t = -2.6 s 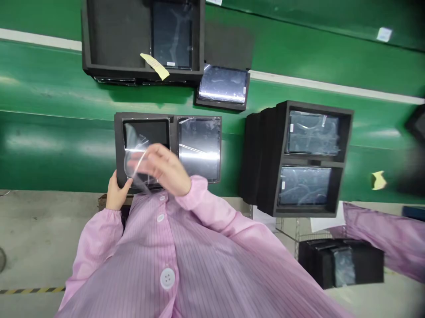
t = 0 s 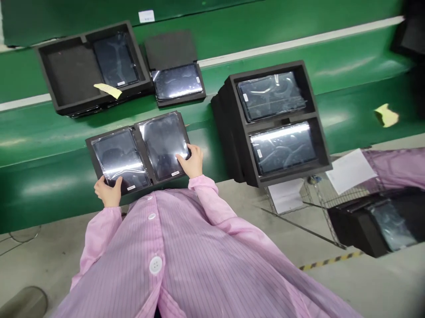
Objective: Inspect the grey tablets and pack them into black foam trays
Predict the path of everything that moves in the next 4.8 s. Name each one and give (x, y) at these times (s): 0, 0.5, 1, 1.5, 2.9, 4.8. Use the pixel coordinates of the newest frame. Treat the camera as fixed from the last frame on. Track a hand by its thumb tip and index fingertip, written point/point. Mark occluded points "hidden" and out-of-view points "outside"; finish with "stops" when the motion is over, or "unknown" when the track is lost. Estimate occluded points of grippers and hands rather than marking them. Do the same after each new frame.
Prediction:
grey tablet: (120, 163) (120, 163) (104, 170) (94, 132) (81, 175) (116, 159)
grey tablet: (165, 147) (160, 148) (135, 157) (119, 158) (108, 169) (126, 161)
clear plastic screen film: (120, 163) (112, 166) (90, 176) hidden hidden hidden
clear plastic screen film: (165, 147) (160, 148) (133, 158) (115, 159) hidden hidden
left hand: (122, 177)/(107, 175) (108, 177)/(105, 173) (103, 170)/(114, 173) (113, 166)/(110, 167) (67, 126)/(108, 138) (86, 123)/(106, 125)
right hand: (179, 155)/(186, 146) (174, 150)/(179, 141) (151, 155)/(155, 145) (137, 152)/(142, 136) (124, 190)/(112, 166) (140, 205)/(126, 178)

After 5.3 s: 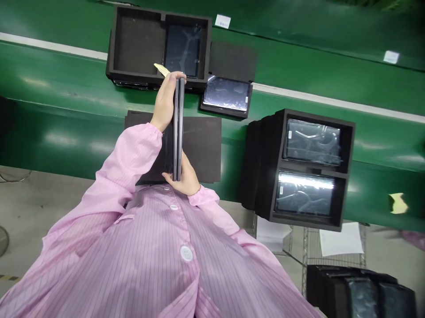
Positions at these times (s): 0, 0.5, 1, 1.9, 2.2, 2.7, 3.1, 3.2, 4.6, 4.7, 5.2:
grey tablet: (181, 129) (180, 132) (189, 125) (196, 124) (196, 128) (194, 129) (191, 139) (190, 145) (189, 151) (182, 145) (176, 126)
grey tablet: (175, 129) (175, 132) (182, 125) (188, 124) (189, 128) (187, 129) (183, 139) (182, 145) (181, 151) (175, 145) (170, 127)
left hand: (172, 69)/(183, 82) (167, 81)/(184, 84) (179, 61)/(201, 70) (187, 81)/(210, 78) (185, 87)/(209, 84) (181, 88)/(205, 83) (174, 87)/(186, 106) (174, 88)/(187, 107) unknown
right hand: (164, 174)/(176, 146) (164, 175)/(176, 148) (166, 167)/(181, 142) (170, 156)/(191, 124) (171, 158)/(188, 126) (172, 159)/(188, 126) unknown

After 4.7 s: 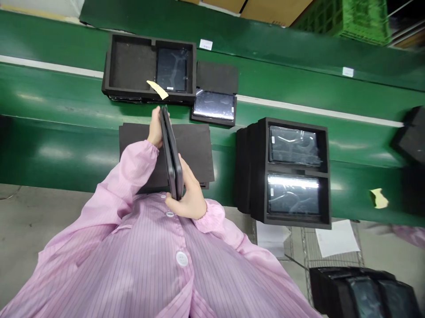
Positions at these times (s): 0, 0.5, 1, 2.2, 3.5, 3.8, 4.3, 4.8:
grey tablet: (175, 153) (168, 136) (175, 137) (197, 152) (163, 158) (172, 138) (188, 154) (189, 154)
grey tablet: (169, 154) (163, 137) (169, 138) (190, 153) (157, 158) (151, 137) (173, 156) (176, 155)
left hand: (156, 103)/(168, 116) (149, 77)/(163, 99) (161, 76)/(170, 99) (197, 156)/(205, 114) (157, 138)/(167, 113) (161, 171)/(162, 150) (152, 196)/(143, 172) (141, 186)/(138, 171)
right hand: (167, 191)/(177, 154) (161, 184)/(173, 150) (180, 169)/(175, 151) (198, 148)/(195, 128) (172, 145)/(165, 148) (184, 140)/(180, 146) (196, 155)/(194, 162) (198, 156)/(195, 163)

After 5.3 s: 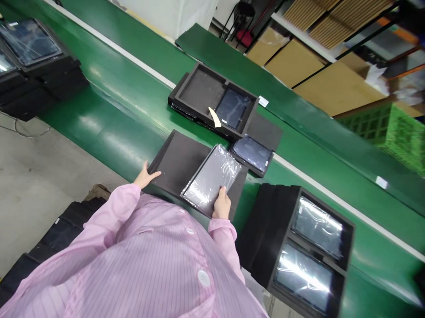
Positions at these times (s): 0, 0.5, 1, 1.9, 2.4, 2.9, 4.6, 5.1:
grey tablet: (212, 180) (212, 183) (210, 181) (235, 169) (230, 172) (221, 183) (264, 192) (264, 192)
clear plastic backing film: hidden hidden hidden hidden hidden hidden (171, 159) (224, 175)
left hand: (161, 174)/(151, 162) (165, 175)/(154, 161) (164, 172)/(151, 160) (209, 196)/(206, 185) (207, 194)/(202, 188) unknown
right hand: (223, 187)/(216, 190) (221, 188)/(217, 191) (220, 188)/(215, 190) (229, 194)/(225, 193) (257, 197)/(255, 197) (233, 198)/(229, 197) (174, 229)/(174, 229) (249, 203)/(246, 207)

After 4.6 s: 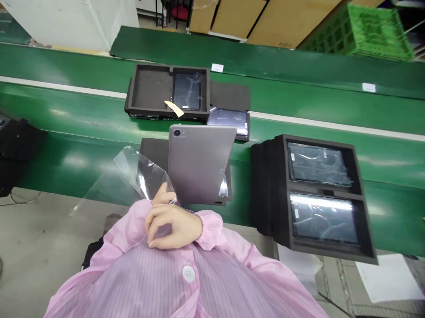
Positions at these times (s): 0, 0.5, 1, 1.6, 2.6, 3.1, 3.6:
grey tablet: (224, 185) (224, 185) (224, 185) (224, 185) (239, 176) (335, 218) (346, 216)
grey tablet: (199, 164) (193, 165) (191, 171) (161, 172) (177, 156) (305, 149) (340, 156)
black foam tray: (163, 163) (163, 163) (163, 163) (163, 163) (206, 167) (313, 182) (336, 185)
clear plastic screen film: hidden hidden hidden (215, 171) (237, 176) (338, 219) (348, 216)
clear plastic screen film: hidden hidden hidden (161, 172) (177, 156) (305, 149) (340, 156)
clear plastic backing film: (126, 181) (187, 169) (191, 170) hidden hidden hidden hidden
left hand: (176, 195)/(176, 190) (175, 191)/(172, 186) (170, 190)/(172, 179) (151, 170)/(150, 164) (164, 160)/(152, 159) (195, 134)/(191, 131) (160, 157)/(155, 149)
right hand: (147, 250)/(151, 248) (217, 187)/(217, 191) (205, 177)/(201, 174) (172, 190)/(167, 178) (251, 190)/(249, 184) (345, 248)/(333, 245) (350, 238)/(338, 237)

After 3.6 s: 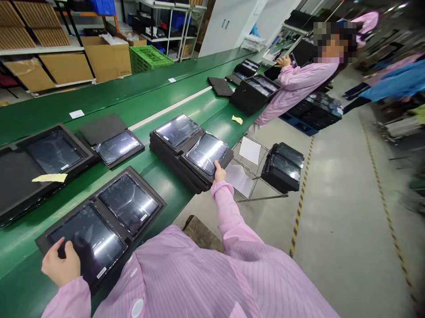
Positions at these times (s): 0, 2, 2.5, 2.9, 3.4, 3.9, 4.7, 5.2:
clear plastic screen film: (86, 243) (86, 243) (86, 243) (86, 243) (86, 243) (86, 243) (86, 243) (65, 315)
left hand: (71, 241)/(63, 237) (78, 268)/(60, 269) (75, 270)/(57, 267) (98, 270)/(91, 240) (73, 270)/(55, 267) (75, 271)/(54, 277) (94, 284)/(88, 283) (100, 282)/(77, 294)
right hand: (215, 162)/(215, 165) (185, 149)/(193, 142) (206, 155)/(224, 154) (201, 151)/(218, 150) (226, 161)/(235, 158) (195, 168)/(202, 159) (91, 206)/(92, 206) outside

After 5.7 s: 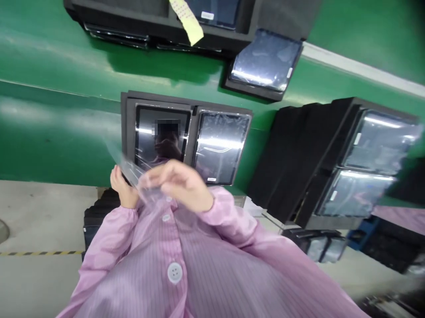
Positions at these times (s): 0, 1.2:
clear plastic screen film: (143, 184) (157, 134)
clear plastic screen film: (220, 148) (180, 177)
left hand: (142, 178)/(119, 165) (194, 166)/(178, 144)
right hand: (158, 187)/(158, 184) (173, 198)/(172, 198)

